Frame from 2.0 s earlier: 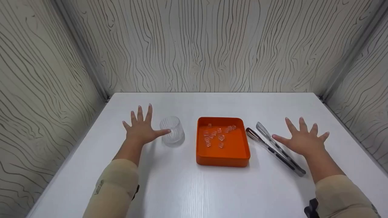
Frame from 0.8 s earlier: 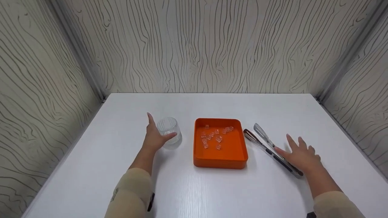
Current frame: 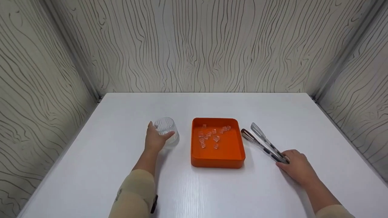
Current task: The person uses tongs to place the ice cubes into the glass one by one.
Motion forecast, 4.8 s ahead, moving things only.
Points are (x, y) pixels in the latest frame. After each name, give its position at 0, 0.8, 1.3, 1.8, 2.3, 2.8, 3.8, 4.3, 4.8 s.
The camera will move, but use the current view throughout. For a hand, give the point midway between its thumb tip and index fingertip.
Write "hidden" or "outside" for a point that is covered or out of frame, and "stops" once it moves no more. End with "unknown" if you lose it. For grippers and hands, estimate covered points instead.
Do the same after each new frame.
ribbed clear glass: (167, 132) (167, 132) (168, 134) (166, 135) (165, 136) (167, 139) (208, 168) (216, 174) (221, 173)
metal tongs: (268, 147) (269, 142) (271, 143) (272, 142) (275, 137) (275, 131) (266, 130) (262, 129) (261, 128)
left hand: (167, 132) (170, 134) (170, 135) (169, 136) (168, 137) (172, 139) (215, 170) (223, 176) (228, 172)
right hand: (282, 165) (285, 159) (287, 162) (289, 160) (292, 154) (292, 148) (283, 145) (278, 144) (278, 143)

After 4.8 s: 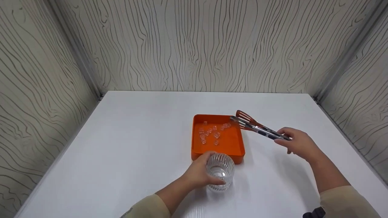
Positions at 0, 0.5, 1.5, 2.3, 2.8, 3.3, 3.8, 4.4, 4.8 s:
ribbed clear glass: (220, 172) (219, 168) (214, 167) (213, 164) stops
metal tongs: (262, 128) (260, 129) (251, 132) (240, 138) (238, 138) (237, 138) (237, 138) (238, 139) (242, 135)
clear ice cube: (216, 143) (216, 143) (216, 143) (216, 143) (216, 143) (216, 143) (212, 134) (212, 135) (213, 130)
left hand: (227, 172) (226, 168) (221, 168) (220, 165) stops
right hand: (279, 144) (278, 144) (271, 145) (259, 147) (257, 148) (257, 147) (258, 148) (259, 148) (263, 145)

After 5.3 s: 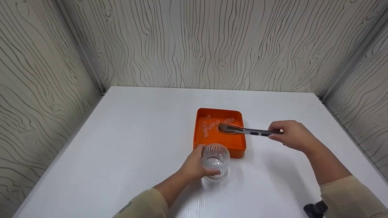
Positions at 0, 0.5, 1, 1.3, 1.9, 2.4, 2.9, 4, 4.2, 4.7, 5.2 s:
metal tongs: (250, 131) (251, 139) (247, 147) (246, 149) (247, 147) (248, 147) (247, 140) (248, 128) (246, 128) (242, 131) (240, 132)
clear ice cube: (221, 128) (218, 137) (215, 148) (214, 151) hidden hidden hidden hidden hidden hidden hidden
right hand: (274, 142) (275, 148) (271, 154) (269, 156) (271, 155) (272, 156) (268, 151) (266, 139) (265, 139) (260, 142) (258, 143)

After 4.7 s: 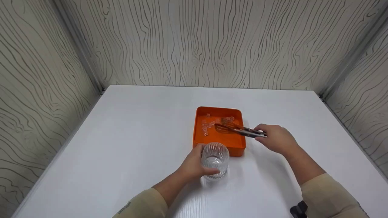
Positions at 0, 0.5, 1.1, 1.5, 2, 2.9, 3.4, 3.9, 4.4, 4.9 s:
metal tongs: (242, 130) (240, 130) (239, 131) (239, 131) (239, 130) (245, 127) (249, 126) (247, 127) (249, 133) (250, 145)
clear ice cube: (219, 128) (219, 128) (219, 128) (218, 127) (218, 125) (219, 121) (221, 119) (217, 121) (214, 127) (213, 144)
right hand: (260, 141) (258, 142) (259, 143) (258, 143) (259, 142) (266, 140) (270, 140) (269, 141) (272, 146) (275, 154)

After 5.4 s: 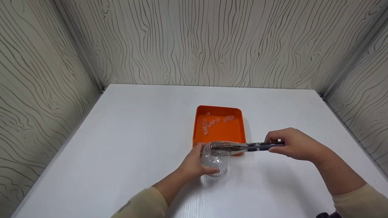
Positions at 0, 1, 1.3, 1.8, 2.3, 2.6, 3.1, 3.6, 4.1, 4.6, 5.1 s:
metal tongs: (249, 147) (247, 147) (247, 144) (249, 132) (248, 128) (247, 127) (240, 131) (229, 134) (226, 134) (227, 134) (234, 130)
clear ice cube: (206, 133) (206, 133) (206, 133) (206, 133) (206, 133) (206, 133) (206, 133) (206, 133) (205, 131) (206, 130) (209, 124)
right hand: (272, 155) (273, 156) (273, 154) (273, 147) (273, 143) (270, 143) (261, 144) (250, 146) (248, 146) (250, 146) (256, 143)

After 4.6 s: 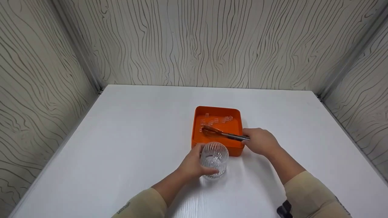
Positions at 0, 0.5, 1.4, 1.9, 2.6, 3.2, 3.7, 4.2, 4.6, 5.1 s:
metal tongs: (226, 134) (233, 130) (241, 133) (245, 141) (245, 147) (246, 145) (241, 135) (234, 127) (225, 130) (221, 131)
clear ice cube: (205, 130) (208, 125) (211, 128) (212, 139) (213, 145) hidden hidden hidden hidden hidden
right hand: (249, 147) (255, 144) (265, 146) (270, 152) (271, 156) (271, 155) (265, 147) (256, 140) (247, 143) (243, 144)

